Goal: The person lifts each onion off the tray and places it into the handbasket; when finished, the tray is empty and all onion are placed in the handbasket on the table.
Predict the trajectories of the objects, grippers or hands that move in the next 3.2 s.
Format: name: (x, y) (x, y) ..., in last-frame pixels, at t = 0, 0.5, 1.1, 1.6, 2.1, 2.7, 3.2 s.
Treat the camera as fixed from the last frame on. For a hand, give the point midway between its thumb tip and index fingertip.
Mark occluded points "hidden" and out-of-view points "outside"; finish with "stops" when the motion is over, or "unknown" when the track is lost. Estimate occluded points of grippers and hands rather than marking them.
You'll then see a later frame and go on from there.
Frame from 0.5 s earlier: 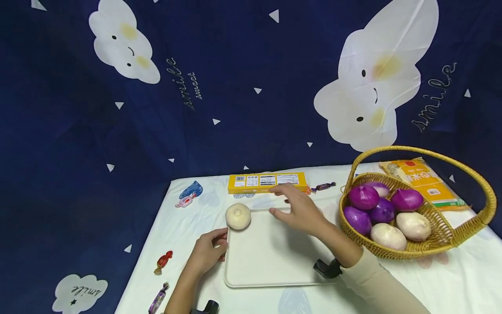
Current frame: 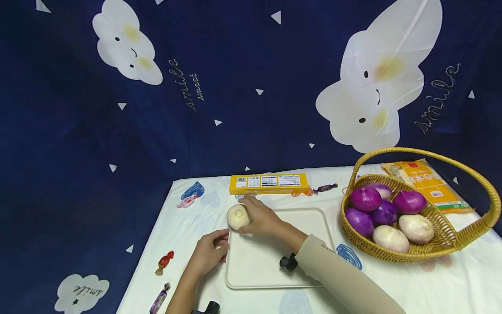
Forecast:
white onion: (238, 217) (242, 213) (283, 206) (345, 212) (404, 204) (404, 219) (407, 219)
right hand: (233, 216) (237, 214) (279, 207) (345, 215) (402, 205) (400, 217) (406, 218)

